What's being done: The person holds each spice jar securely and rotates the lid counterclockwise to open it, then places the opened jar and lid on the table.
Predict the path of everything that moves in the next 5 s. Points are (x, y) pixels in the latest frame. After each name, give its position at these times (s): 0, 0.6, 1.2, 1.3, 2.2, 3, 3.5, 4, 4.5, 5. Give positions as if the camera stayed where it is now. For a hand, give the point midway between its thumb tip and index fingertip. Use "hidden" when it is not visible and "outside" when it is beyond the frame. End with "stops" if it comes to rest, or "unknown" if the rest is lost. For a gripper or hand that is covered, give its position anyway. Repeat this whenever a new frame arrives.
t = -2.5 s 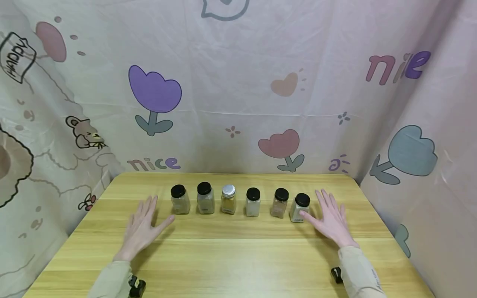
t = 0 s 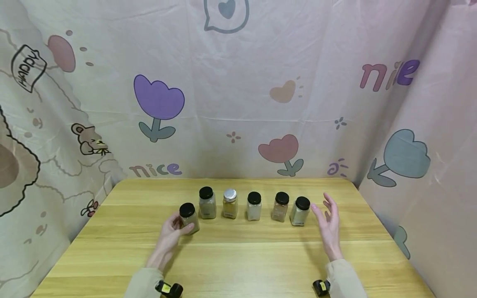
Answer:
glass jar of brown spice: (190, 220) (204, 229) (226, 236) (230, 237) (238, 240) stops
black lid with white liner: (187, 209) (202, 219) (225, 225) (229, 227) (238, 228) stops
left hand: (184, 221) (198, 231) (221, 237) (225, 238) (237, 240) stops
right hand: (316, 200) (291, 207) (247, 224) (240, 226) (229, 231) stops

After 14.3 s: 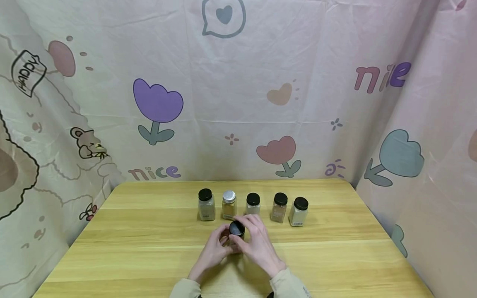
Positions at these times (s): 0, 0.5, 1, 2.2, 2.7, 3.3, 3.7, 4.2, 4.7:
glass jar of brown spice: (236, 241) (234, 239) (223, 235) (186, 220) (183, 214) (182, 207) stops
black lid with white liner: (236, 228) (236, 225) (232, 226) (211, 235) (205, 237) (193, 236) (188, 233) (182, 231) (181, 231)
left hand: (234, 242) (234, 239) (220, 235) (179, 221) (175, 213) (174, 206) (164, 211) (160, 215) (159, 216)
right hand: (227, 230) (226, 227) (221, 227) (204, 237) (197, 240) (184, 241) (180, 237) (175, 234) (174, 233)

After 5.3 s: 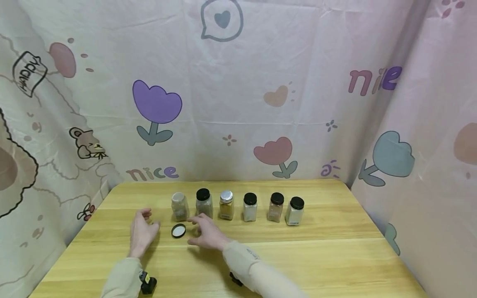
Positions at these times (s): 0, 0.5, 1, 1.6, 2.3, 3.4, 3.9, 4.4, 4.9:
black-lidded jar of gray-green spice: (204, 205) (204, 205) (204, 205) (204, 205) (204, 206) (206, 211) (208, 218) (218, 228) (229, 231)
left hand: (145, 218) (156, 216) (175, 218) (188, 210) (194, 201) (197, 206) (200, 215) (210, 225) (223, 230)
right hand: (181, 234) (205, 227) (235, 220) (248, 218) (249, 219) (248, 218) (247, 219) (245, 220) (238, 223)

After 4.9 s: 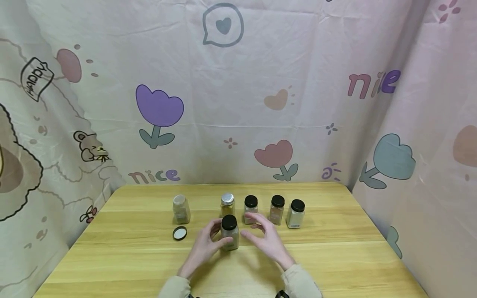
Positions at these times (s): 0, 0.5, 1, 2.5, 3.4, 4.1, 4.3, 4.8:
black-lidded jar of gray-green spice: (230, 233) (240, 236) stops
left hand: (224, 232) (235, 235) (239, 237) stops

